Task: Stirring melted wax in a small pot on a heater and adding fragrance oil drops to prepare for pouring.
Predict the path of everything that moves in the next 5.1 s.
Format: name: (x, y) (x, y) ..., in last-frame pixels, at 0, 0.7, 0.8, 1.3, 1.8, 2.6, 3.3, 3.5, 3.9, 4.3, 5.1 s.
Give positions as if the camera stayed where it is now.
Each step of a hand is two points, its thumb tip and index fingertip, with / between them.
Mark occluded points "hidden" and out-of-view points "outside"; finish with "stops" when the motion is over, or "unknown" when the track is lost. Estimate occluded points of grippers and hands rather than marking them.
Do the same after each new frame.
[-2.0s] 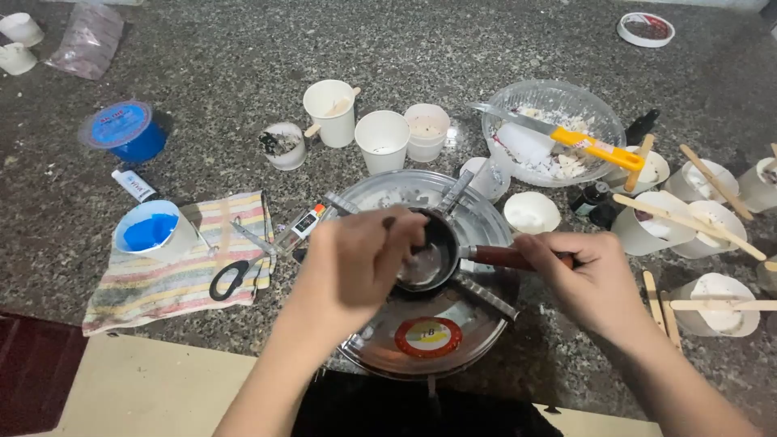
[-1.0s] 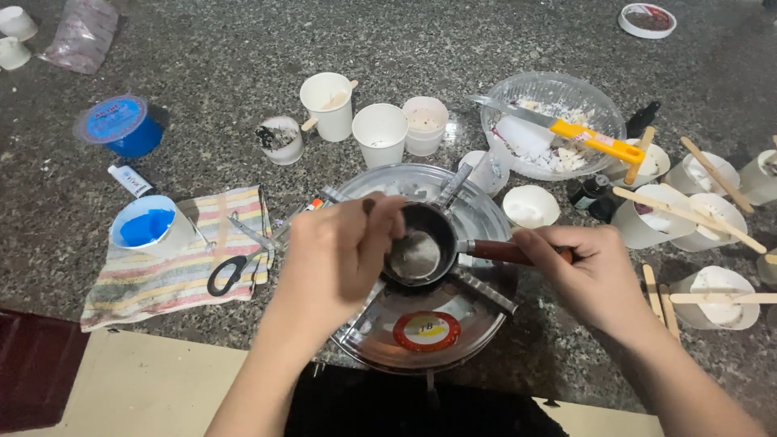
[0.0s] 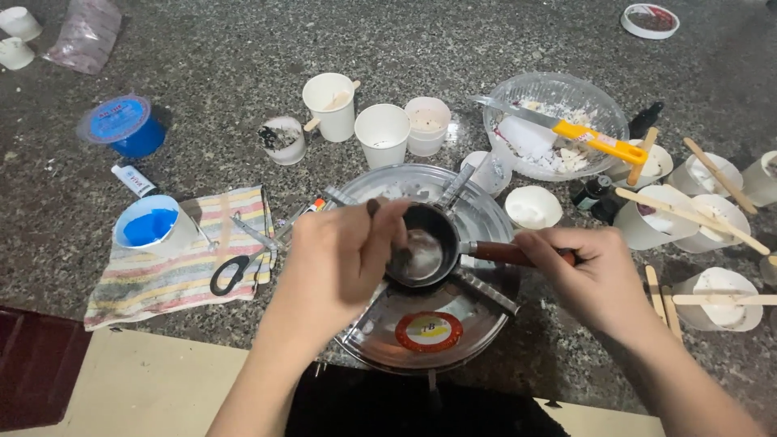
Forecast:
metal spoon: (393, 243) (389, 242) (408, 247) (404, 230) (390, 240) (391, 240) (389, 235) (407, 237) (407, 231) (398, 227) (381, 232)
left hand: (404, 211)/(393, 256) (389, 205)/(381, 252) (404, 213)/(409, 260) (404, 206)/(389, 260) (387, 200)/(390, 248) (396, 205)/(393, 254) (395, 205)/(390, 243) (416, 210)/(421, 245) (401, 202)/(411, 241) (390, 196)/(402, 225) (375, 189)/(386, 239)
right hand: (520, 237)/(542, 287) (519, 239)/(513, 279) (520, 236)/(558, 285) (519, 233)/(552, 284) (520, 238)/(505, 268) (520, 236)/(500, 260) (521, 238)/(504, 260) (521, 235)/(502, 261) (521, 237)/(505, 260) (519, 237)/(495, 249) (518, 239)/(491, 253)

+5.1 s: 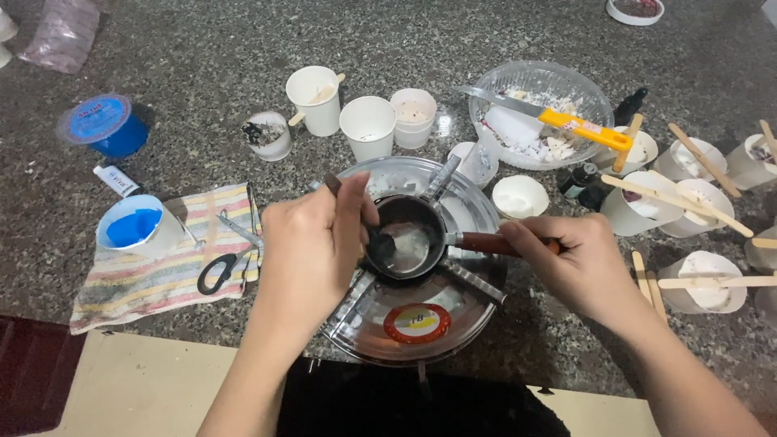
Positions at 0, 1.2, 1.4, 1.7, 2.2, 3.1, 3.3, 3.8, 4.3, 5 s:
metal spoon: (365, 225) (388, 227) (367, 211) (366, 206) (390, 222) (376, 222) (352, 223) (376, 223) (352, 225) (356, 219)
left hand: (357, 181)/(372, 231) (374, 190)/(390, 229) (354, 174)/(360, 174) (341, 162)/(364, 195) (376, 185)/(389, 224) (348, 172)/(377, 219) (328, 165)/(348, 253) (357, 172)/(381, 229) (331, 163)/(348, 255) (336, 169)/(362, 233)
right hand: (504, 228)/(479, 244) (505, 230)/(479, 241) (506, 227)/(488, 248) (500, 235)/(487, 256) (500, 235)/(495, 260) (499, 235)/(484, 253) (499, 236)/(479, 248) (501, 235)/(498, 263) stops

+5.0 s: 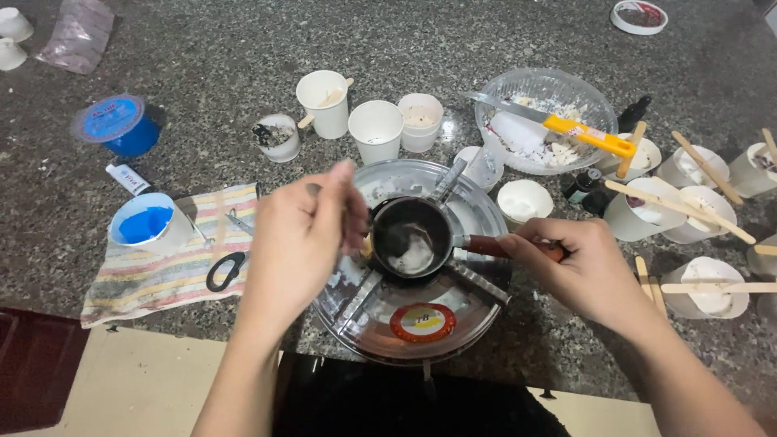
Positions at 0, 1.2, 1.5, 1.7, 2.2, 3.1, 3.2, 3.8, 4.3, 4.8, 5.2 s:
white paper cup: (323, 103) (323, 103) (323, 103) (323, 103) (323, 103) (323, 103) (323, 103) (323, 103) (318, 80) (516, 72) (659, 215)
wooden wick-holder stick: (325, 103) (325, 103) (325, 103) (325, 103) (325, 103) (325, 103) (325, 103) (325, 103) (323, 75) (537, 75) (666, 211)
left hand: (346, 168)/(370, 231) (348, 167)/(370, 227) (352, 168)/(371, 229) (355, 170)/(371, 240) (350, 172)/(356, 190) (317, 161)/(322, 184) (310, 159)/(316, 172) (344, 112)/(312, 36) (328, 108)/(315, 30) (514, 143)/outside (620, 234)/(688, 199)
right hand: (505, 239)/(504, 268) (504, 241)/(505, 269) (503, 243)/(509, 268) (502, 243)/(504, 266) (507, 237)/(503, 257) (511, 230)/(503, 253) (514, 227)/(506, 245) (567, 204)/(538, 209) (584, 177)/(547, 212) (617, 160)/(641, 128) outside

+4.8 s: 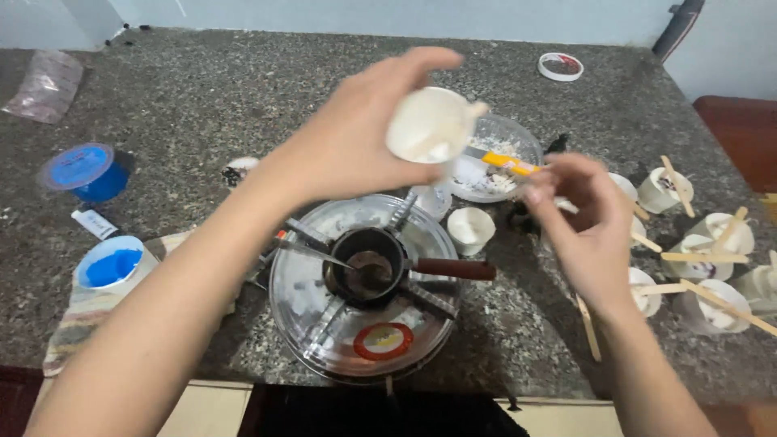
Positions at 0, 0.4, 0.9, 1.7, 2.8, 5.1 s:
white paper cup: (430, 127) (567, 230) (542, 274) (527, 272) stops
wooden wick-holder stick: (442, 131) (572, 227) (546, 272) (524, 275) stops
small clear bag of glitter: (433, 198) (433, 198) (433, 198) (435, 194) (599, 238) (588, 247)
left hand: (443, 179)/(458, 64) (543, 249)/(593, 216) (519, 330)/(567, 265) (438, 175)/(442, 172) (538, 143)/(527, 153) unknown
right hand: (529, 188)/(544, 162) (706, 182)/(728, 162) (689, 199)/(695, 182) (586, 204)/(580, 202) (591, 237)/(582, 215) (577, 254)/(566, 247)

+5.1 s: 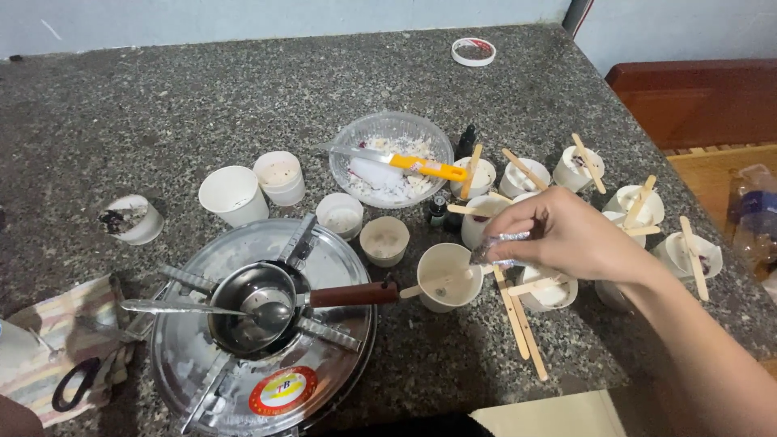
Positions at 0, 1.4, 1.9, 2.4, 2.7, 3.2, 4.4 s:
small clear bag of glitter: (500, 248) (484, 220) (494, 233) (484, 216) (449, 207) (376, 174) (232, 198)
right hand: (487, 259)/(477, 252) (462, 239)/(459, 234) (480, 253)/(472, 252) (471, 227)/(470, 228) (465, 167)/(444, 180) (425, 165)/(401, 149) (459, 318)/(440, 224)

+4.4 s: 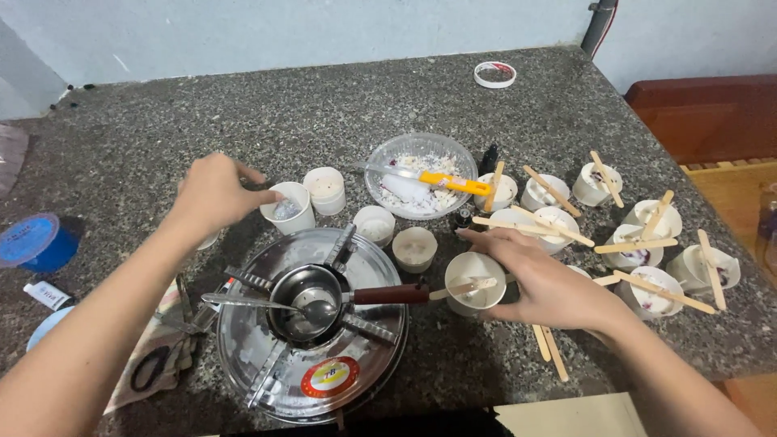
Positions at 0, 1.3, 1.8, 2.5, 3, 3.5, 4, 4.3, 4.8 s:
white paper cup: (475, 284) (479, 288) (496, 292) (489, 277) (474, 290) (479, 289) (485, 287) (485, 294) (489, 295)
wooden wick-holder stick: (467, 288) (469, 287) (474, 283) (483, 277) (473, 285) (472, 285) (480, 290) (482, 296) hidden
left hand: (277, 198)/(264, 187) (362, 222)/(358, 193) (462, 282)/(473, 303) (479, 268)/(471, 277) (477, 266)/(463, 252) (455, 265)/(441, 263) (469, 286)/(459, 283) (465, 289)/(456, 291) (474, 290)/(471, 307)
right hand: (482, 318)/(464, 234) (461, 328)/(469, 250) (470, 318)/(485, 241) (478, 303)/(503, 231) (463, 324)/(479, 247) (470, 318)/(481, 255) (471, 325)/(485, 237) (472, 331)/(483, 241) (479, 336)/(485, 246)

